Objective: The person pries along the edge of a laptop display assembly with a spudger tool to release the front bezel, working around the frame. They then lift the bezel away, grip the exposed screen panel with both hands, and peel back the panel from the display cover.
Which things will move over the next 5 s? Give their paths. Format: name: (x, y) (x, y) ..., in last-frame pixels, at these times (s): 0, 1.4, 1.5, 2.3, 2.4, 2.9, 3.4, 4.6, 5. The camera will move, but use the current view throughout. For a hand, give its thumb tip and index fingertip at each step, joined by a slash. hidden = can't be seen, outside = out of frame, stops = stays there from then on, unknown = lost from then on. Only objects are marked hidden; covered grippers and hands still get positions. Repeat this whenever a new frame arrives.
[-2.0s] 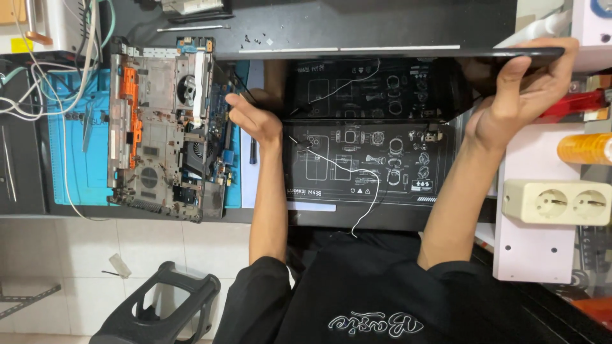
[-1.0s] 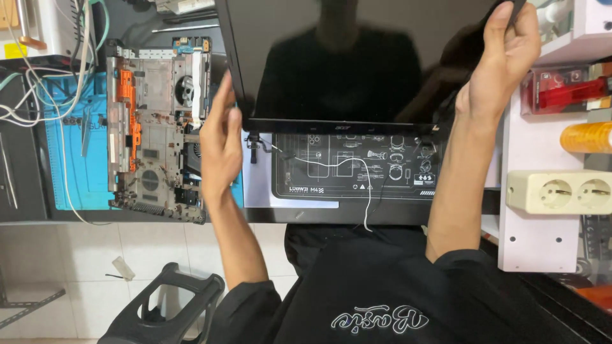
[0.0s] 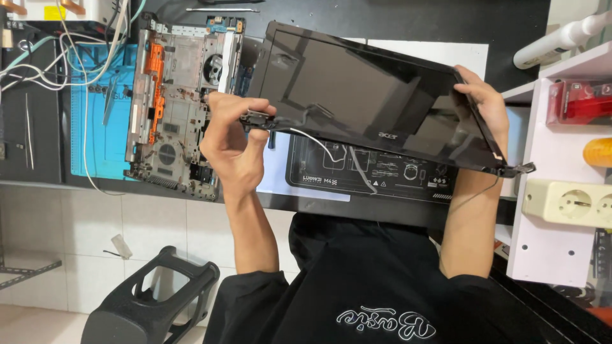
black Acer laptop display assembly: (375, 96) (381, 89) (382, 91) (389, 80) (391, 80) (391, 69) (387, 61) stops
left hand: (272, 130)/(262, 102) (290, 121)/(275, 113) (290, 125)/(277, 117) (285, 111)/(275, 98) (288, 106)/(276, 89) (300, 100)/(284, 81) (284, 95)/(286, 86) (285, 98)/(288, 92) (283, 91)/(284, 85)
right hand: (464, 85)/(455, 66) (479, 96)/(475, 71) (487, 96)/(473, 70) (378, 197)/(390, 205) (353, 165)/(375, 155) (303, 90)/(309, 83) (314, 104)/(316, 93) (318, 98)/(316, 89) (298, 102)/(315, 87)

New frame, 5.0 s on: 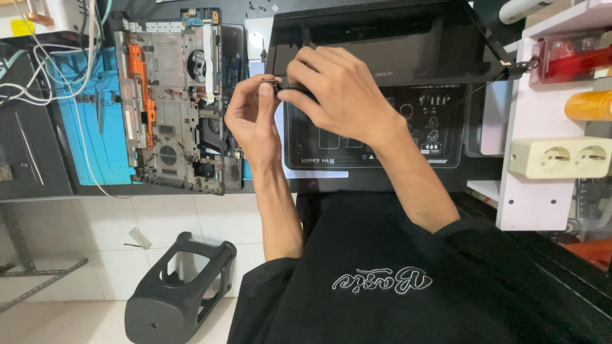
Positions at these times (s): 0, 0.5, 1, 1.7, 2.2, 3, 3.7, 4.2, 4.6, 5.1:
black Acer laptop display assembly: (378, 43) (378, 44) (379, 45) (381, 47) (378, 48) (379, 38) (371, 32) (371, 30) stops
left hand: (268, 87)/(267, 79) (267, 87)/(267, 79) (267, 89)/(268, 81) (277, 94)/(266, 79) (278, 94)/(268, 80) (267, 80)/(259, 72) (266, 75)/(266, 62) (285, 78)/(248, 46) (276, 78)/(272, 65) (270, 77)/(277, 70)
right hand: (285, 99)/(300, 82) (287, 85)/(291, 78) (295, 100)/(298, 90) (287, 100)/(286, 77) (288, 100)/(288, 77) (342, 70)/(330, 62) (339, 67)/(328, 59) (338, 66)/(326, 56) (333, 61)/(323, 58) (323, 71)/(322, 62)

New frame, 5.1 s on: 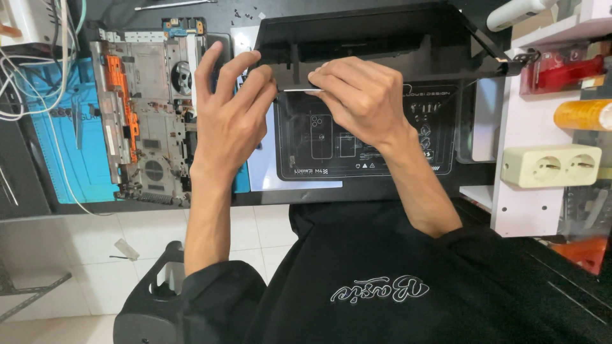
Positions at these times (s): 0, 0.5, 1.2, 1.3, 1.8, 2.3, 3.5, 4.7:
black Acer laptop display assembly: (368, 44) (375, 47) (376, 48) (375, 46) (381, 45) (382, 45) (385, 50) (355, 84)
left hand: (262, 93)/(269, 87) (289, 89)/(300, 78) (344, 90)/(351, 74) (344, 87)/(350, 76) (370, 86)/(374, 69) (383, 87)/(390, 73) (417, 93)/(421, 76) (381, 143)/(385, 131)
right hand: (316, 87)/(315, 78) (324, 91)/(322, 79) (369, 84)/(365, 75) (371, 87)/(370, 76) (408, 83)/(407, 73) (410, 84)/(413, 75) (427, 90)/(428, 83) (445, 124)/(433, 123)

